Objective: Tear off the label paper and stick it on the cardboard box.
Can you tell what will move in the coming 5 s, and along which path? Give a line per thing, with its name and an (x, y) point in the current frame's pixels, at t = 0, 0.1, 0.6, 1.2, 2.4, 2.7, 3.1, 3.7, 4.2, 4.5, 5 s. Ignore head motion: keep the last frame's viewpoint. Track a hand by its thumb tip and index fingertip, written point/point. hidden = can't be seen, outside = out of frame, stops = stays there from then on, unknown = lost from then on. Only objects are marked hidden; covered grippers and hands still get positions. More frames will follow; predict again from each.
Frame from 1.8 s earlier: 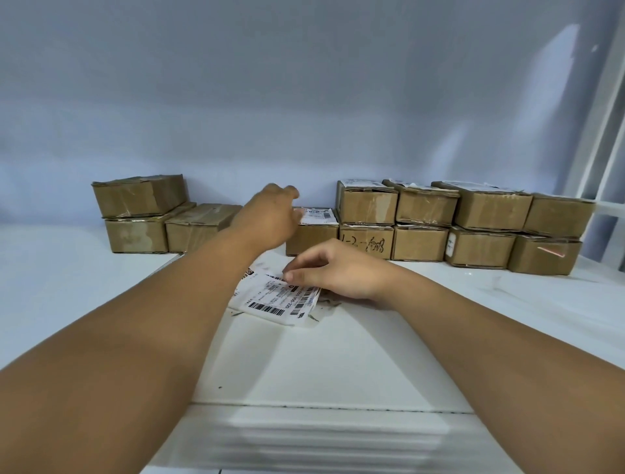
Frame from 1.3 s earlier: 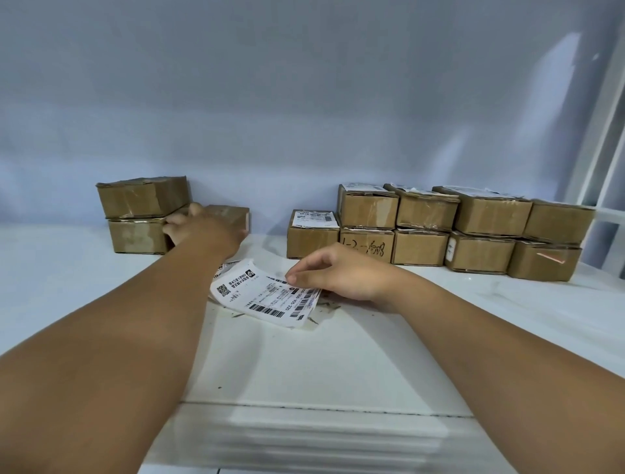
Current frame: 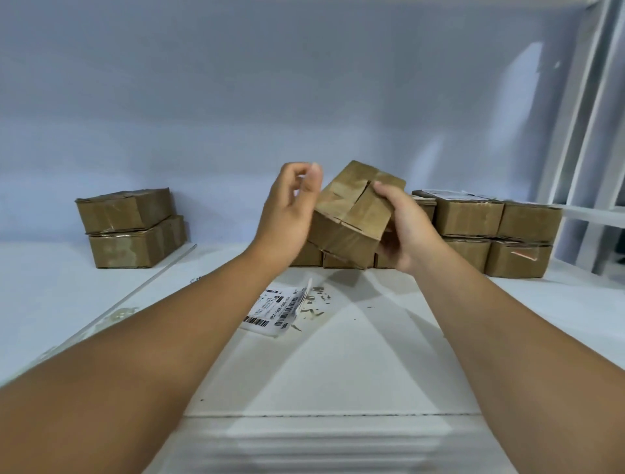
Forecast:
taped brown cardboard box: (355, 213) (348, 227) (361, 286) (361, 294) stops
white printed shipping label: (271, 308) (271, 308) (271, 308) (249, 309) (216, 305) (209, 303) (203, 317) (137, 333) (166, 264) (291, 154) (357, 185)
left hand: (324, 158)/(325, 174) (306, 171)/(313, 182) (308, 225)/(306, 234) (292, 332)/(311, 294) (273, 298)/(267, 274) (275, 287)/(241, 276) (240, 321)/(252, 278) (207, 333)/(215, 311) (151, 284)/(185, 270) (241, 195)/(257, 184) (306, 211)/(316, 215)
right hand: (368, 183)/(366, 192) (362, 190)/(352, 200) (348, 234)/(351, 252) (362, 216)/(372, 237) (355, 219)/(359, 229) (355, 220)/(360, 232) (355, 220)/(363, 235) (347, 227)/(348, 239) (342, 227)/(339, 237) (346, 199)/(343, 223) (382, 160)/(366, 177)

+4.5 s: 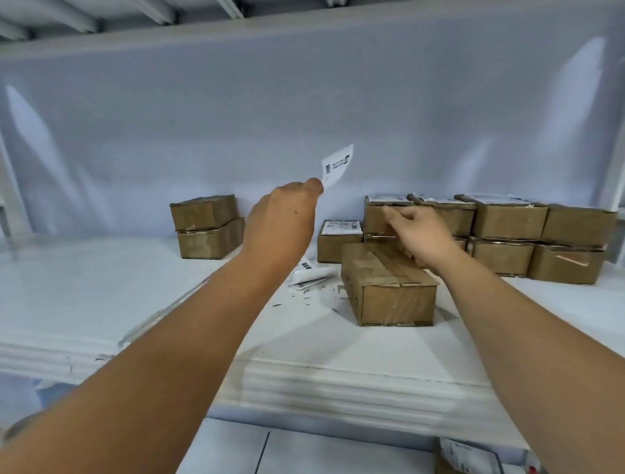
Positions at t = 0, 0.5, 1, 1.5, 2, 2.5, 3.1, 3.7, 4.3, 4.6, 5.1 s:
white printed shipping label: (334, 168) (383, 192) (369, 193) (354, 186) (344, 176) (349, 171) (355, 180) (365, 192) (341, 185) (346, 184) (367, 173)
translucent white label backing paper: hidden hidden hidden hidden hidden hidden hidden (380, 209) (403, 198) (430, 197) (434, 197)
left hand: (295, 200)/(307, 191) (348, 213)/(356, 217) (355, 193)/(340, 173) (361, 199)/(359, 191) (370, 202)/(373, 186) (370, 205)/(367, 188) (363, 197)/(365, 187) (356, 190)/(359, 194) (311, 181)/(318, 187) (306, 184)/(309, 186) (347, 179)/(353, 193)
right hand: (384, 203)/(381, 224) (416, 168)/(402, 183) (407, 193)/(401, 192) (383, 190)/(376, 189) (366, 213)/(353, 202) (385, 184)/(371, 186) (371, 197)/(364, 200) (389, 209)/(386, 209) (427, 216)/(417, 209) (464, 229)/(455, 212) (466, 227)/(465, 210)

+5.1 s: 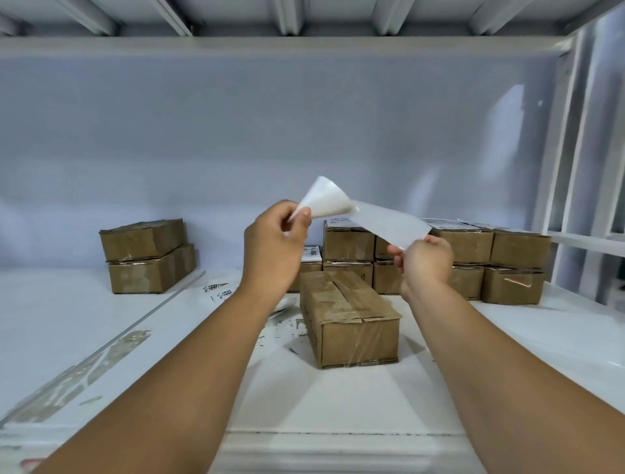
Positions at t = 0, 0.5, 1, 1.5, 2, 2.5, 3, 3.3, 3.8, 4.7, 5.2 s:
white printed shipping label: (323, 199) (340, 213) (349, 219) (352, 226) (352, 222) (354, 223) (368, 227) (344, 246) (343, 272) (331, 260) (331, 274)
translucent white label backing paper: (391, 225) (433, 232) (484, 274) (500, 333) (556, 345) stops
left hand: (302, 205)/(308, 220) (326, 227)/(327, 229) (336, 231)/(335, 234) (338, 238)/(336, 239) (341, 241)/(340, 238) (343, 249)/(344, 222) (299, 213)/(301, 218) (298, 218)/(311, 239) (315, 251)/(313, 241) (302, 249)/(301, 245) (309, 254)/(310, 248)
right hand: (422, 253)/(420, 236) (469, 259)/(464, 223) (522, 265)/(496, 252) (533, 313)/(545, 303) (407, 236)/(402, 239) (361, 249)/(371, 240) (378, 257)/(381, 245) (367, 262)/(361, 258) (367, 280)/(358, 278) (364, 277)/(365, 270) (356, 298)/(364, 287)

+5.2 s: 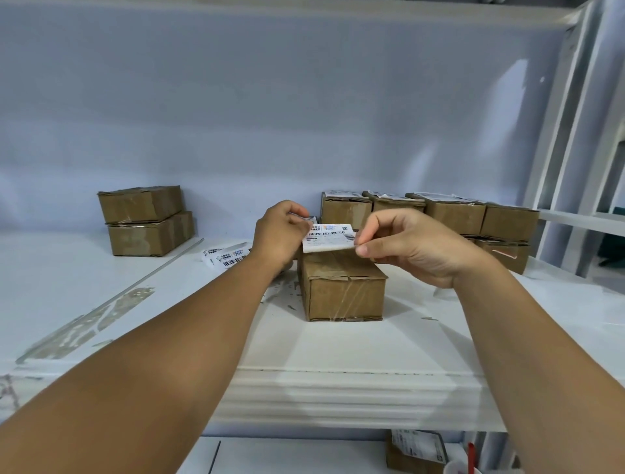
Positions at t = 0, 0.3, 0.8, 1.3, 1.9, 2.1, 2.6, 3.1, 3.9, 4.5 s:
white printed shipping label: (329, 237) (332, 240) (333, 239) (334, 243) (335, 249) (335, 250) (335, 252) (334, 254) (346, 260) (347, 261)
left hand: (308, 220)/(309, 215) (309, 220)/(309, 217) (310, 220)/(309, 219) (310, 223)/(311, 222) (309, 225)/(312, 224) (309, 225)/(313, 225) (311, 227)/(315, 227) (312, 232)/(315, 226) (371, 261)/(367, 243) (361, 281)/(372, 247)
right hand: (353, 258)/(362, 246) (355, 263)/(360, 254) (358, 265)/(364, 255) (362, 275)/(364, 263) (362, 280)/(365, 270) (364, 278)/(365, 270) (363, 277)/(366, 271) (371, 275)/(364, 274) (371, 237)/(355, 231) (359, 252)/(342, 249)

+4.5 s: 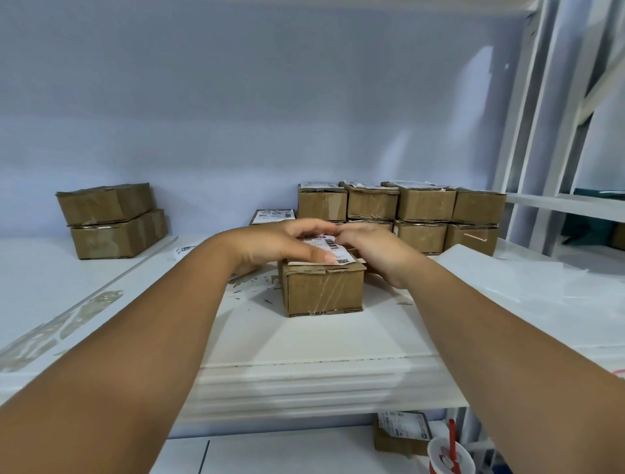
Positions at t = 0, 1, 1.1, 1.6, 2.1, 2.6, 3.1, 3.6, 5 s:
taped brown cardboard box: (322, 277) (321, 278) (320, 279) (322, 279) (317, 277) (329, 214) (322, 193) (313, 160) (269, 201)
white printed shipping label: (322, 251) (318, 255) (318, 255) (314, 255) (310, 252) (325, 198) (320, 175) (313, 148) (267, 187)
left hand: (335, 271)/(347, 236) (313, 276)/(339, 247) (311, 279)/(338, 249) (312, 280)/(335, 253) (310, 276)/(332, 234) (308, 201)/(300, 161) (311, 206)/(296, 150) (291, 181)/(282, 154) (250, 189)/(244, 198)
right hand: (335, 242)/(318, 240) (340, 272)/(309, 244) (339, 270)/(309, 246) (318, 268)/(305, 238) (318, 277)/(319, 223) (339, 204)/(342, 173) (340, 195)/(339, 176) (334, 185)/(337, 175) (305, 225)/(292, 217)

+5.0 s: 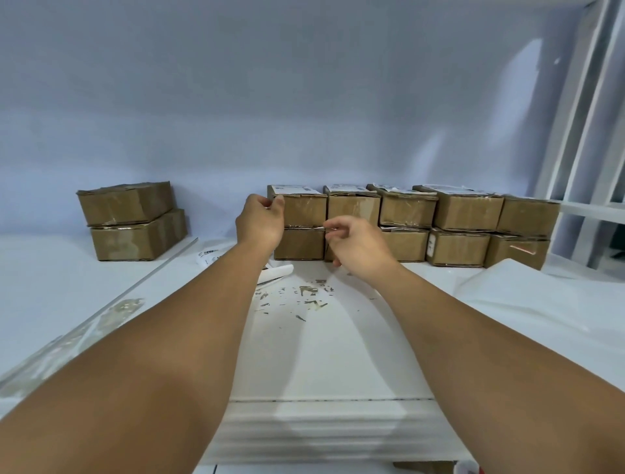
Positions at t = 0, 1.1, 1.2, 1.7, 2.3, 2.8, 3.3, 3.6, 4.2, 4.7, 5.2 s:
taped brown cardboard box: (126, 202) (126, 202) (126, 202) (126, 202) (126, 202) (126, 202) (126, 202) (126, 202) (126, 202) (140, 203) (156, 202)
left hand: (277, 191)/(270, 200) (290, 209)/(287, 188) (287, 210)/(284, 188) (278, 223)/(272, 191) (287, 219)/(274, 190) (288, 219)/(264, 184) (292, 220)/(280, 186) (291, 220)/(275, 185) (180, 209)/(178, 179) (145, 217)/(93, 176) (132, 213)/(125, 183)
right hand: (336, 231)/(321, 222) (328, 236)/(317, 230) (327, 237)/(317, 227) (323, 247)/(325, 212) (312, 266)/(326, 217) (318, 251)/(323, 203) (318, 256)/(320, 213) (317, 254)/(313, 220) (224, 209)/(212, 194) (149, 222)/(149, 195) (151, 204)/(162, 188)

